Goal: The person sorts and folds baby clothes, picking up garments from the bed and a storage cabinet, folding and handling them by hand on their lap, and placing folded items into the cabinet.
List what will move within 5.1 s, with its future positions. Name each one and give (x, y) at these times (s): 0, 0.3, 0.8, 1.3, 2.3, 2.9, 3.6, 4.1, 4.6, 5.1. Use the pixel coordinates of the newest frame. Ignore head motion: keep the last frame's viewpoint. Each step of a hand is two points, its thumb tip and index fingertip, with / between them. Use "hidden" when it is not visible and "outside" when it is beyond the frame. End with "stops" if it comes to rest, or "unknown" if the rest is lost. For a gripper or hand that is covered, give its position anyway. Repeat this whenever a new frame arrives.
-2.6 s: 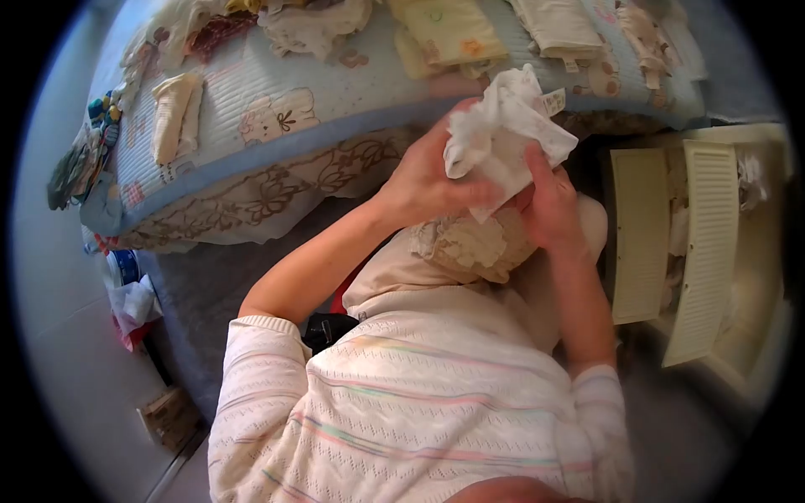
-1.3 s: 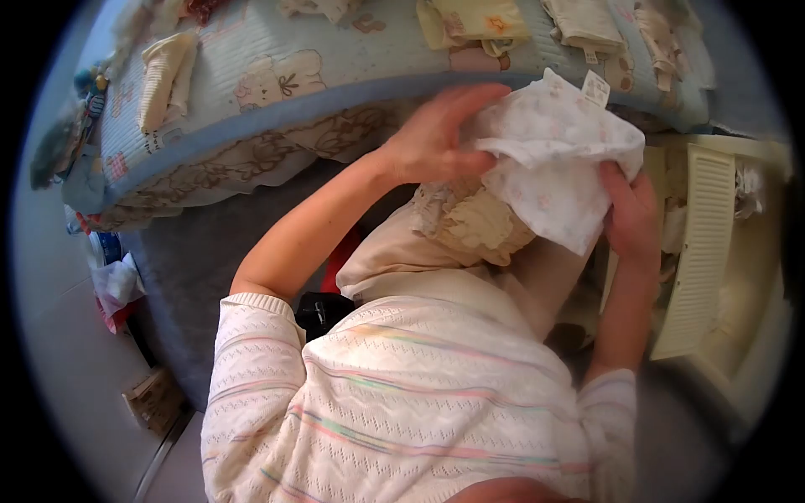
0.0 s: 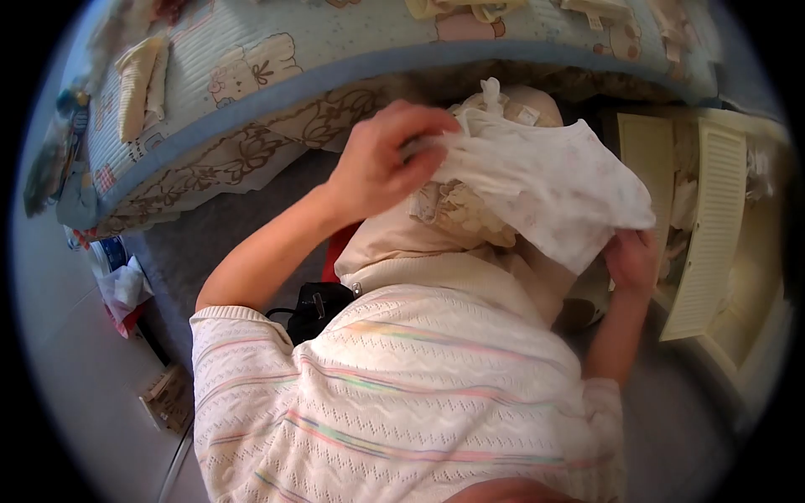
white floral baby camisole: (553, 189) (553, 196) (539, 180) (547, 178) (547, 186) (565, 192) (586, 198) stops
cream baby camisole with hearts: (138, 86) (138, 86) (138, 86) (139, 74) (242, 45) (596, 213) (619, 230) (648, 255) (662, 270) (664, 288)
left hand: (434, 152)/(449, 134) (437, 140)/(442, 121) (423, 112)/(430, 96) (133, 96)/(116, 83) (181, 45)/(210, 14) (613, 162)/(624, 177) (631, 237)/(629, 215) (659, 268)/(656, 261) (678, 252)/(673, 241) (672, 273)/(675, 259)
right hand: (618, 218)/(615, 190) (619, 197)/(603, 176) (611, 199)/(598, 181) (618, 194)/(604, 167) (603, 208)/(592, 185) (626, 241)/(677, 201) (663, 212)/(645, 195) (698, 291)/(708, 231) (674, 279)/(666, 261) (686, 296)/(682, 268)

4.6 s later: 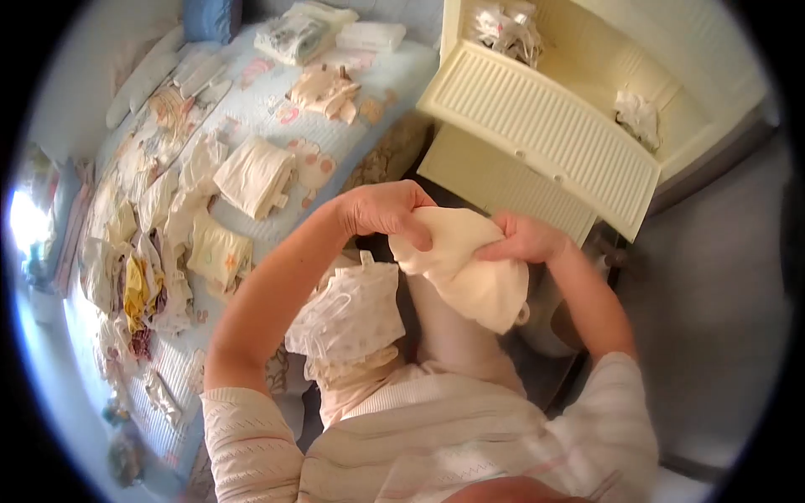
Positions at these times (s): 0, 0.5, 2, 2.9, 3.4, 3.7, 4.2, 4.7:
cream baby camisole with hearts: (465, 264) (506, 258) (519, 250) (455, 285) (462, 285) (467, 268) (478, 293) (457, 274)
left hand: (430, 253)/(443, 239) (470, 255)/(480, 233) (448, 282)/(467, 252) (386, 314)/(397, 281) (394, 312)/(404, 293) (476, 335)/(491, 314) (463, 258)/(468, 262) (421, 202)/(429, 196)
right hand: (479, 256)/(467, 251) (528, 234)/(509, 219) (586, 194)/(571, 189) (458, 198)/(454, 203) (471, 205)/(468, 201) (466, 209)/(466, 204) (517, 298)/(508, 304) (496, 287)/(490, 287)

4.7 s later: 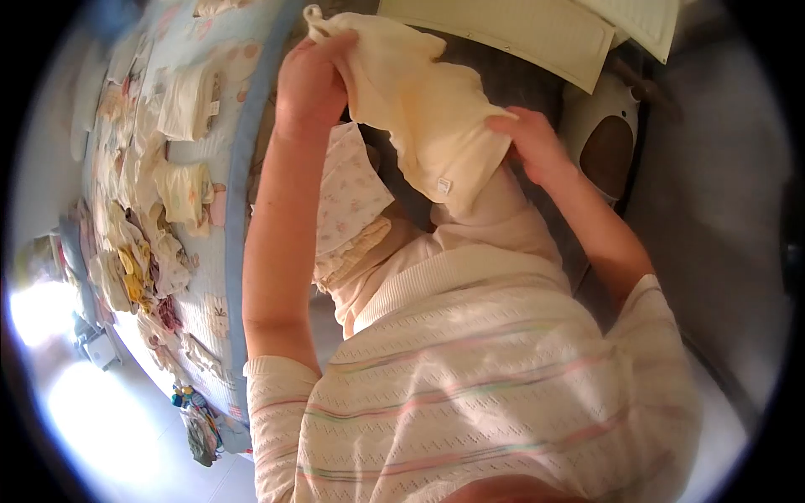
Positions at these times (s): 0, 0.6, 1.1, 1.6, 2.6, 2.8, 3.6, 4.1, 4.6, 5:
cream baby camisole with hearts: (421, 107) (394, 103) (349, 93) (282, 84) (347, 191) (344, 193) (336, 169) (273, 179) (279, 82) (292, 16)
left hand: (344, 34)/(356, 26) (285, 17)/(289, 1) unknown
right hand: (490, 118)/(486, 121) (420, 142)/(427, 69) unknown

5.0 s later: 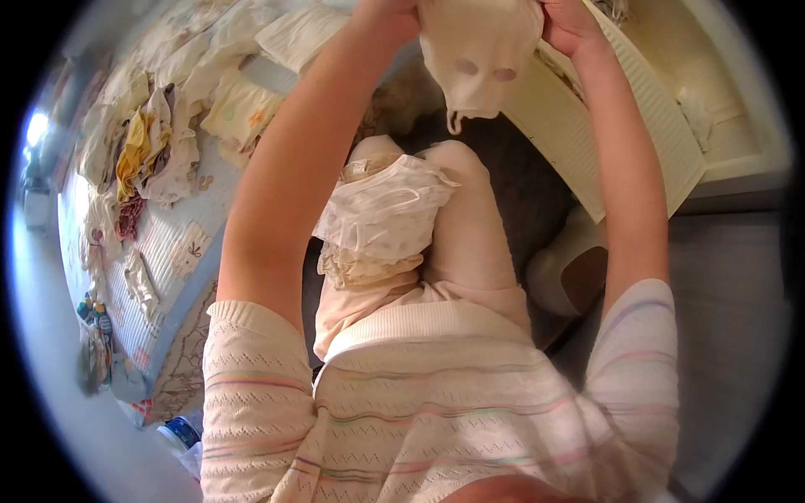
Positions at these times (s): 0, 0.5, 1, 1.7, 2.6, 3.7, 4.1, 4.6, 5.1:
white floral baby camisole: (387, 209) (387, 209) (387, 209) (387, 209) (387, 209) (387, 209) (381, 205) (362, 212) (358, 218)
cream baby camisole with hearts: (481, 53) (494, 72) (475, 202) (518, 219) (522, 198) (508, 210) (519, 207) stops
left hand: outside (470, 6)/outside (442, 257)/(467, 226) (470, 287)/(492, 269) (502, 192)/(497, 187) (503, 264)/(518, 218) (362, 222)/(355, 171) (321, 240)/(313, 221) (299, 235)/(295, 223)
right hand: outside (535, 8)/(524, 1) (519, 268)/(506, 236) (562, 284)/(551, 268) (553, 188)/(544, 181) (524, 192)/(531, 165) (442, 196)/(434, 158) (408, 191)/(392, 162) (386, 186)/(376, 164)

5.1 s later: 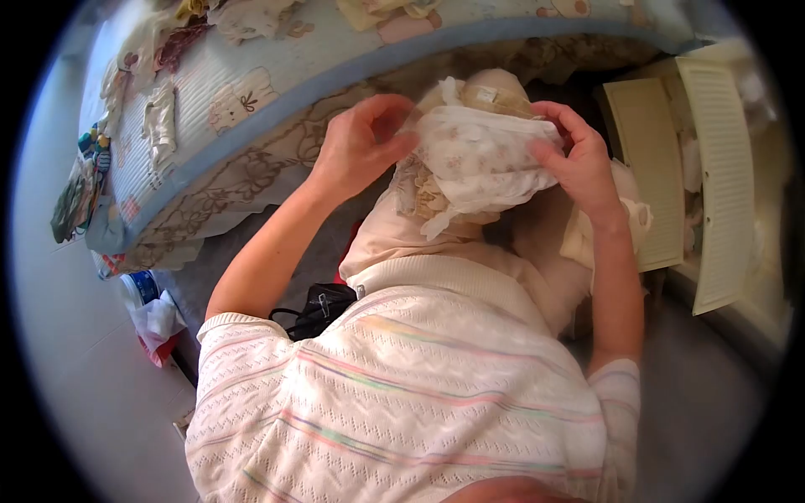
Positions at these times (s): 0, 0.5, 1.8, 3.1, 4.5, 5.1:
white floral baby camisole: (484, 157) (469, 191) (669, 147) (729, 122) (667, 103) (653, 85)
left hand: (408, 140)/(408, 124) (401, 225)/(401, 215) (677, 124)/(684, 93) (743, 105)/(733, 106) (687, 25)/(697, 30) (665, 33)/(669, 24)
right hand: (536, 144)/(534, 116) (527, 250)/(522, 235) unknown

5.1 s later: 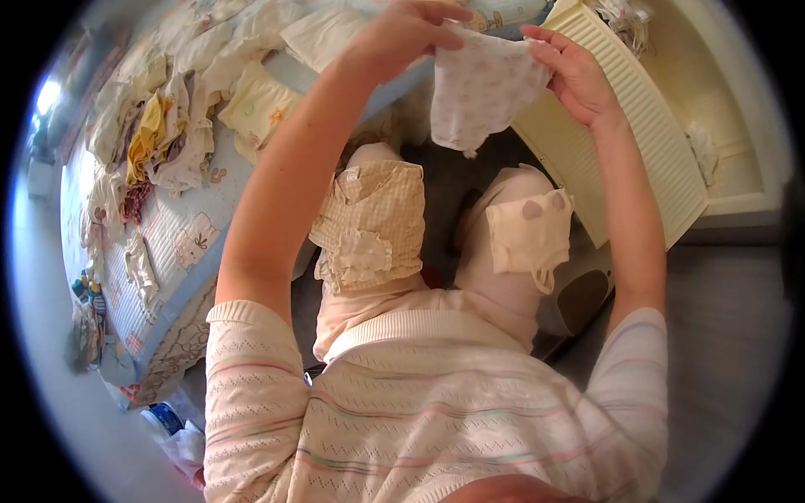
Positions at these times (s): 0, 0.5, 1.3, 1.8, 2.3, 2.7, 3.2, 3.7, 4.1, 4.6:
white floral baby camisole: (484, 86) (468, 65) (375, 239) (373, 197) (357, 201) (376, 186) (499, 164) (543, 234) (526, 232) (519, 232)
left hand: (458, 36)/(468, 21) (427, 5)/outside (348, 301)/(365, 270) (338, 208)/(345, 201) (341, 226)/(332, 190) (351, 219)/(367, 189) (479, 121)/(490, 124) (520, 216)/(528, 198) (518, 206)/(530, 194) (359, 207)/(361, 181)
right hand: (535, 48)/(523, 29) (515, 46)/(502, 29) (424, 305)/(411, 290) (391, 192)/(400, 155) (390, 217)/(382, 176) (392, 229)/(380, 186) (527, 133)/(511, 111) (567, 218)/(564, 202) (527, 225)/(543, 190) (524, 216)/(525, 189)

